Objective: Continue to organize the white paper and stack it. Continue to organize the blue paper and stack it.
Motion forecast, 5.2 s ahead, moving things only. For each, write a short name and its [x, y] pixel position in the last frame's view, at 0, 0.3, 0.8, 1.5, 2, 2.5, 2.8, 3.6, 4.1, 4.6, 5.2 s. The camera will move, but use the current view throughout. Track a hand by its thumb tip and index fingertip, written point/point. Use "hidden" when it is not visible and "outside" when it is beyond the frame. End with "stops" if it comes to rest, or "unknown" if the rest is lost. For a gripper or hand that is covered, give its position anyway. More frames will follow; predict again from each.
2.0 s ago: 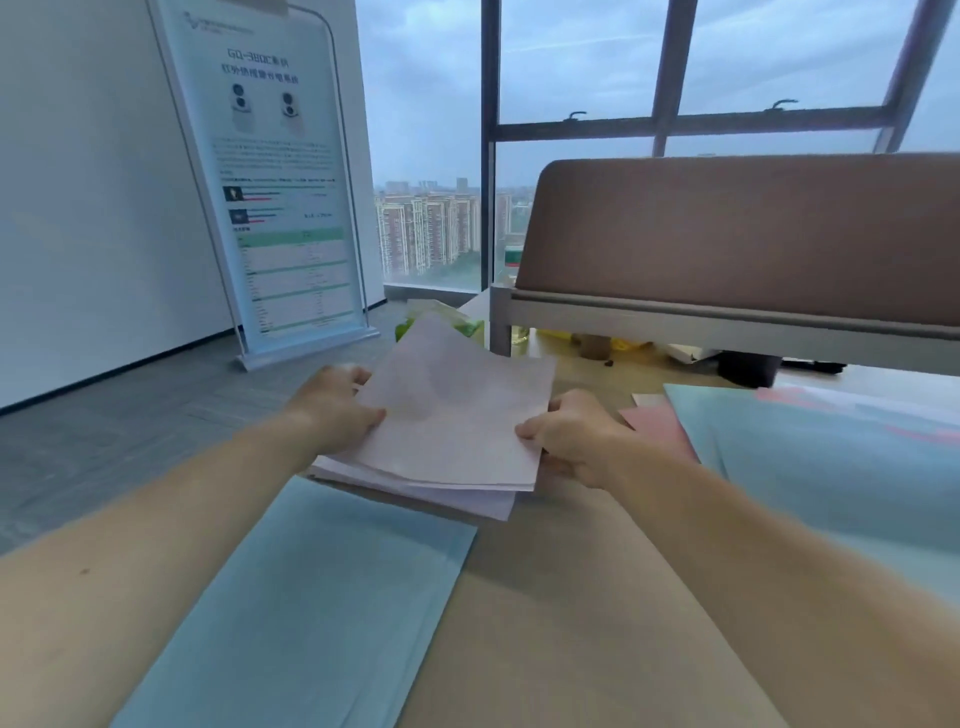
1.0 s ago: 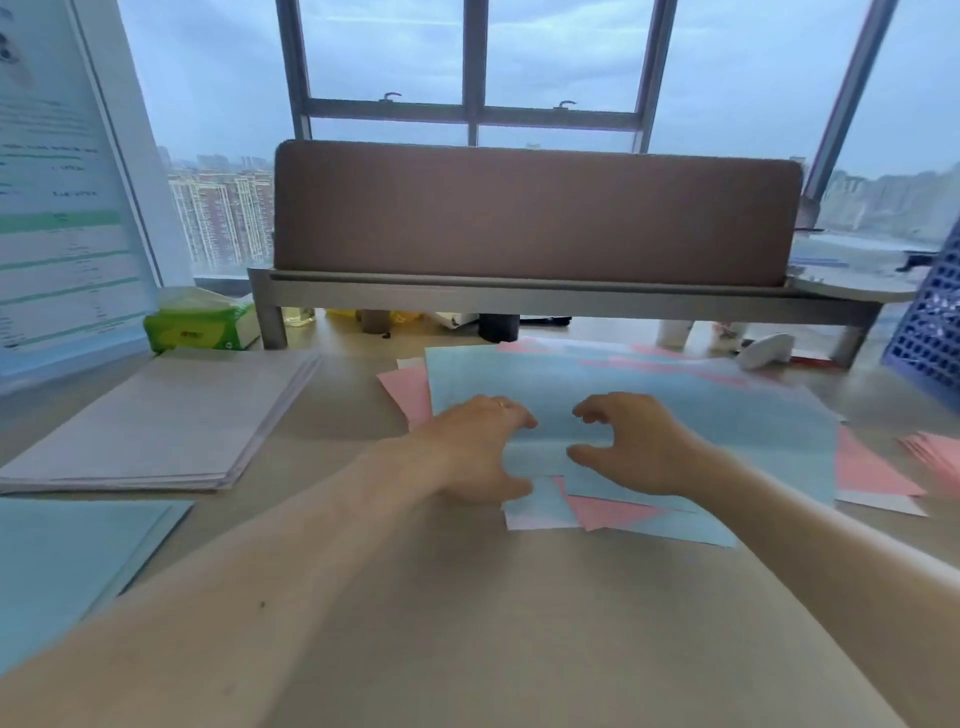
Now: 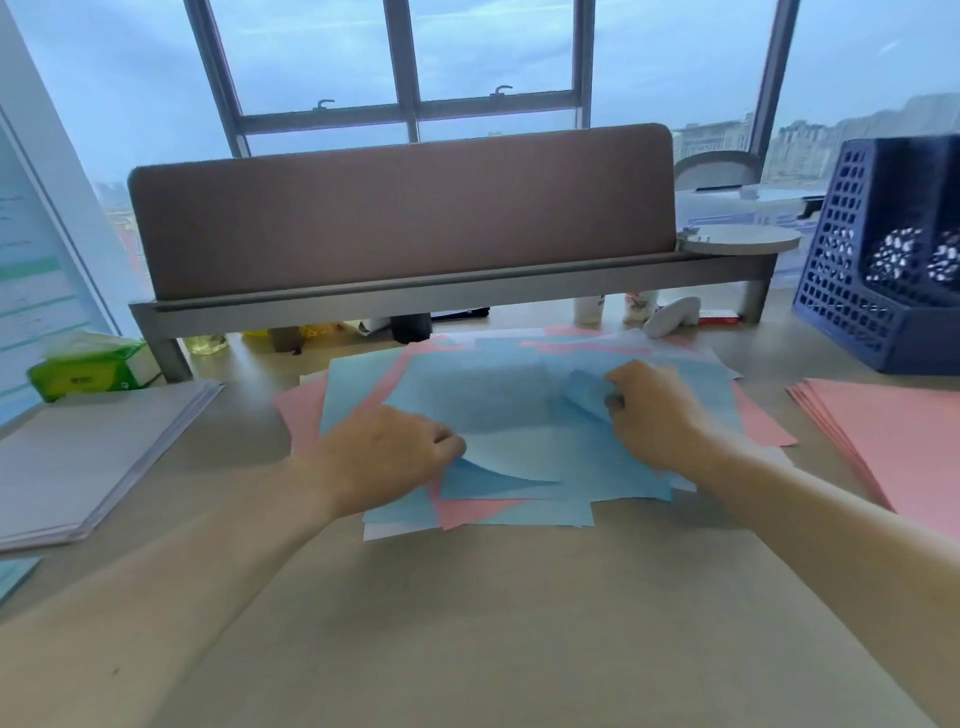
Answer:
thin blue paper bundle: [518, 408] [533, 376] [527, 403] [536, 405] [533, 396] [523, 415] [517, 439] [476, 495] [455, 526] [179, 508] outside
left hand: [409, 448]/[445, 445] [477, 473]/[502, 465] [476, 468]/[463, 386] [500, 490]/[493, 465] [475, 478]/[480, 463] [386, 496]/[436, 456] [435, 558]/[458, 490] [338, 574]/[357, 534] [279, 590]/[313, 521] outside outside
right hand: [620, 397]/[617, 404] [508, 416]/[529, 439] [538, 470]/[530, 440] [553, 495]/[528, 446] [554, 451]/[542, 440] [620, 381]/[603, 430] [568, 484]/[565, 463] [522, 520]/[514, 519] [463, 602]/[456, 503] [139, 565]/[120, 485] outside

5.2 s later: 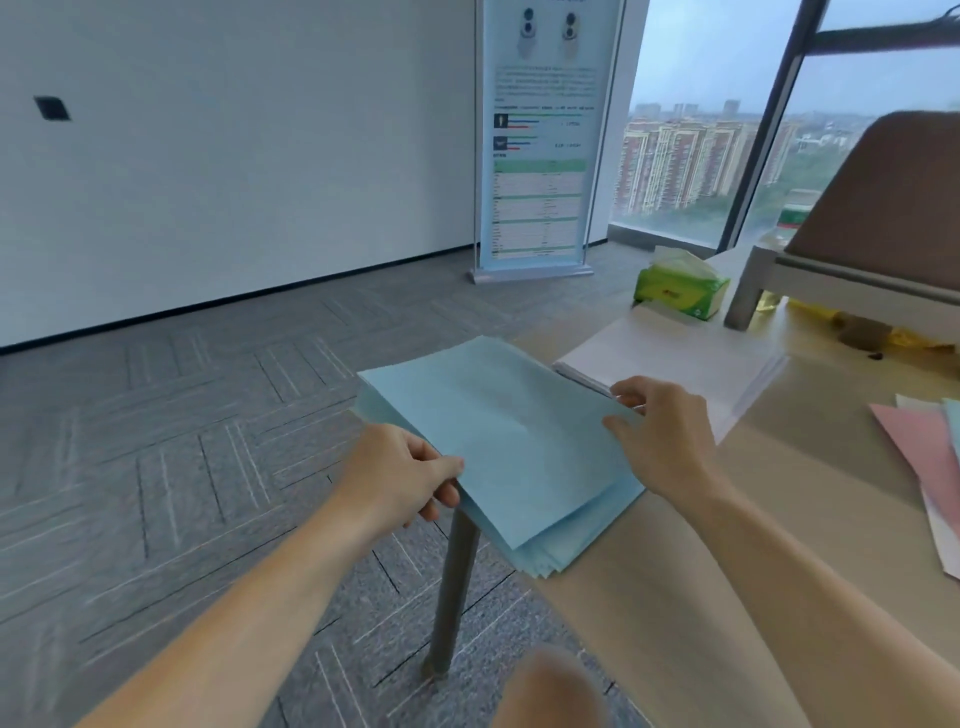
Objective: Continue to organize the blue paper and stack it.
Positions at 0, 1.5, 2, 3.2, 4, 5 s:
left hand: [459, 460]/[453, 487] outside outside outside outside outside
right hand: [610, 420]/[612, 392] outside outside outside outside outside

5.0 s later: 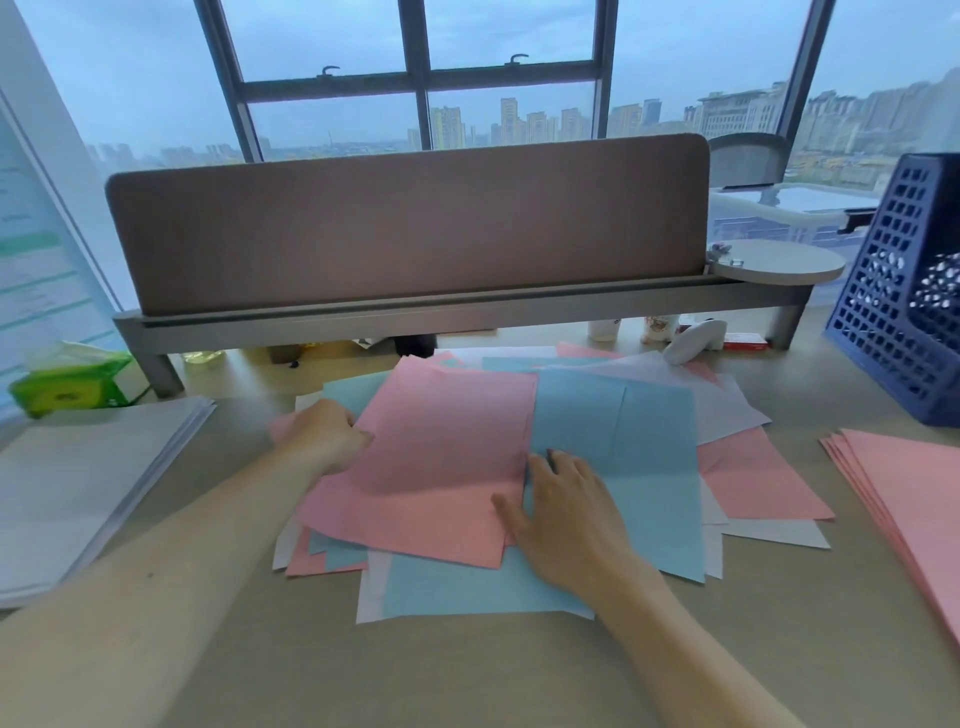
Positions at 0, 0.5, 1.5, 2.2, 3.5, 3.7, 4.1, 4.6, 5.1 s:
pink paper bundle: [438, 458] [445, 455] [712, 482] outside outside stops
thick blue paper bundle: [615, 435] [615, 435] [615, 435] [615, 435] [519, 442] [521, 442] [548, 436] [570, 448] [525, 441]
left hand: [372, 438]/[354, 453] [391, 426]/[399, 419] [577, 422]/[598, 436] outside/[958, 599] [509, 559]/[504, 467] [504, 535]/[504, 477] [455, 451]/[499, 431] [530, 486]/[541, 489] [475, 470]/[479, 476]
right hand: [497, 489]/[525, 456] [484, 486]/[516, 458] [771, 486]/[749, 467] outside [536, 541]/[550, 479] [541, 555]/[551, 484] [675, 476]/[640, 469] [625, 551]/[630, 515] [574, 528]/[555, 483]

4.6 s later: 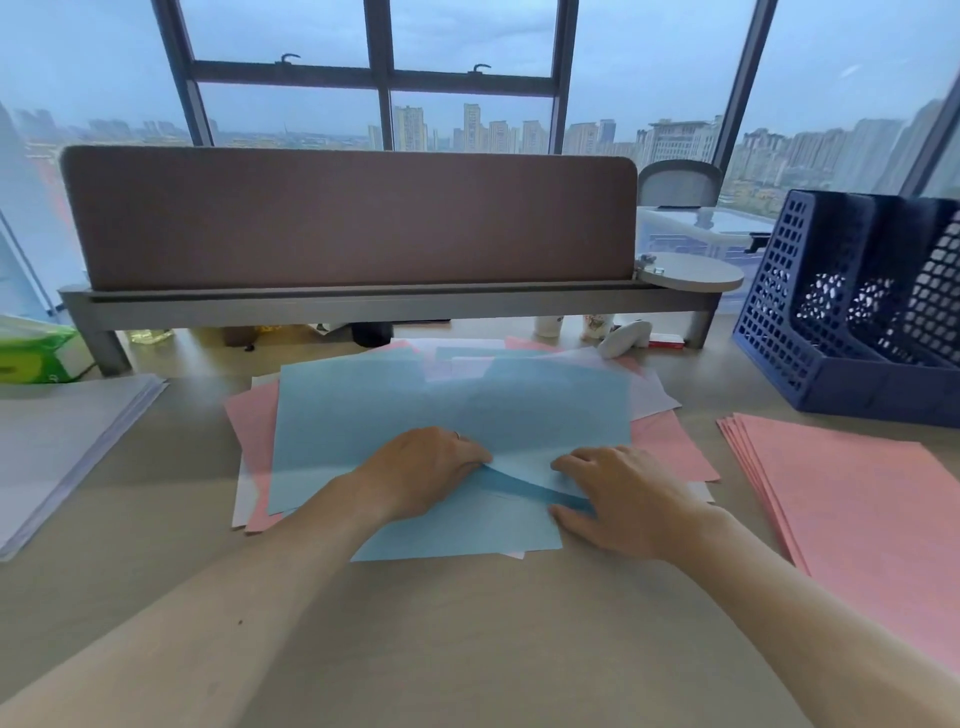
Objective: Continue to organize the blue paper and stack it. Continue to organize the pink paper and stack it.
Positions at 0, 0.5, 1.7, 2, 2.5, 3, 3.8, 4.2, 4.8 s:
thick blue paper bundle: [510, 420] [470, 414] [440, 425] [446, 424] [474, 403] [476, 406] [447, 436] [459, 455] [456, 455]
left hand: [474, 453]/[484, 458] [426, 440]/[429, 447] [379, 481]/[370, 449] [369, 488]/[348, 479] [327, 449]/[374, 430] [379, 464]/[428, 448] [368, 441]/[361, 466] [393, 425]/[383, 440] [393, 429]/[383, 434]
right hand: [551, 502]/[557, 476] [510, 486]/[496, 450] [513, 468]/[503, 459] [499, 478]/[501, 429] [545, 489]/[548, 418] [528, 462]/[531, 431] [504, 512]/[474, 504] [542, 428]/[568, 419] [517, 414]/[531, 432]

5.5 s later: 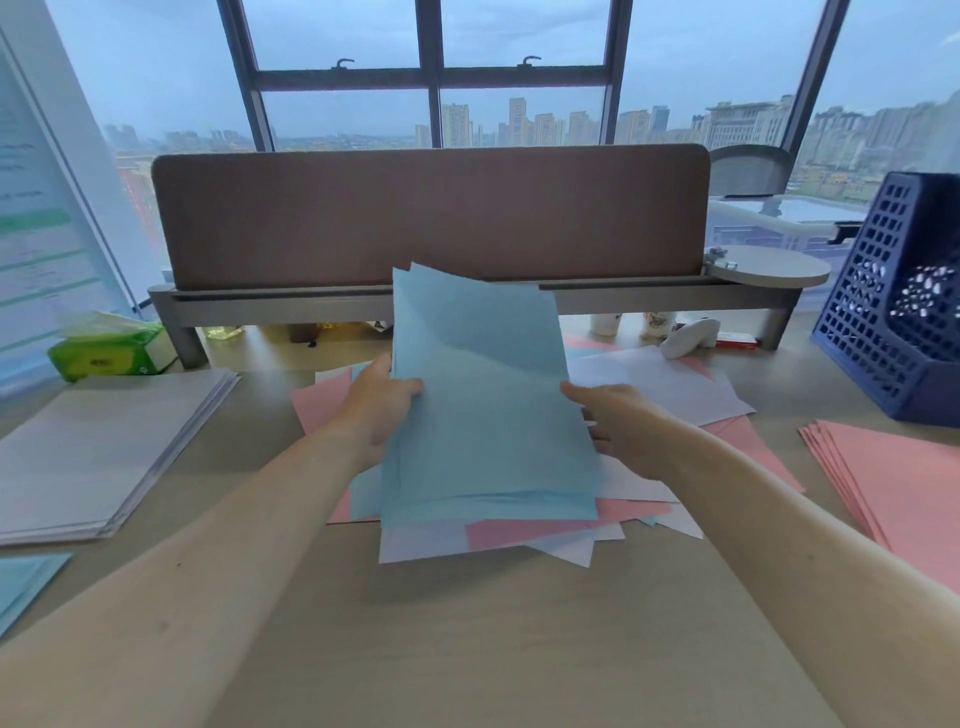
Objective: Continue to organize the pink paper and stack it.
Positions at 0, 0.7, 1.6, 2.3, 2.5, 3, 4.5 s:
thick blue paper bundle: [483, 398] [366, 461] outside outside stops
loose white paper bundle: [402, 392] [402, 392] [402, 392] [402, 392] [402, 392] [499, 426] [473, 449]
left hand: [422, 382]/[424, 367] [270, 447]/[277, 457] outside [37, 534]/outside [288, 484]/[271, 439] [482, 485]/[459, 433] [469, 520]/[479, 449]
right hand: [556, 386]/[560, 407] [451, 419]/[444, 418] outside [154, 491]/[166, 445] [365, 442]/[371, 404] [540, 469]/[555, 419] [536, 485]/[521, 487]

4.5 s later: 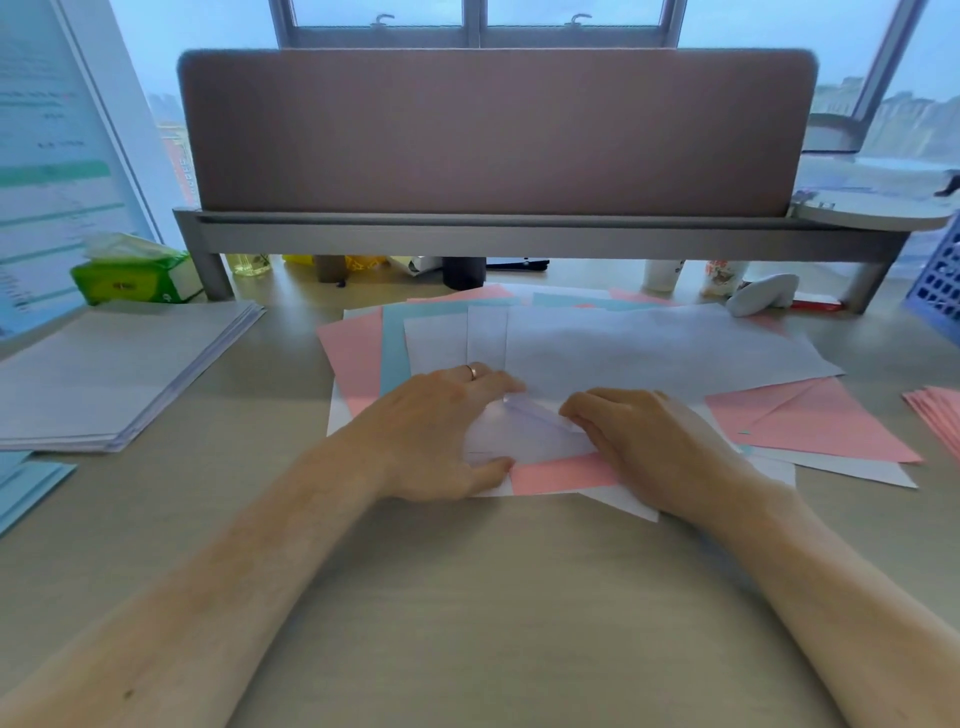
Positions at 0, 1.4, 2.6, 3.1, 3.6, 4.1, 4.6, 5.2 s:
loose white paper bundle: [525, 375] [537, 357] [487, 359] [444, 363] [412, 361] [407, 371] [403, 384] [374, 389]
single white paper sheet: [727, 353] [727, 353] [727, 353] [727, 353] [706, 342] [714, 341] [683, 336] [412, 369]
left hand: [516, 458]/[528, 382] [507, 415]/[522, 405] [432, 360]/[446, 354] [371, 396]/[378, 383] [337, 394]/[349, 387] [337, 402]/[352, 388] [331, 405]/[348, 395] [321, 394]/[341, 403]
right hand: [593, 427]/[575, 429] [581, 411]/[557, 397] [561, 375]/[555, 381] [583, 356]/[600, 361] [588, 374]/[614, 369] [623, 383]/[615, 360] [614, 341]/[581, 328] [503, 432]/[455, 417]

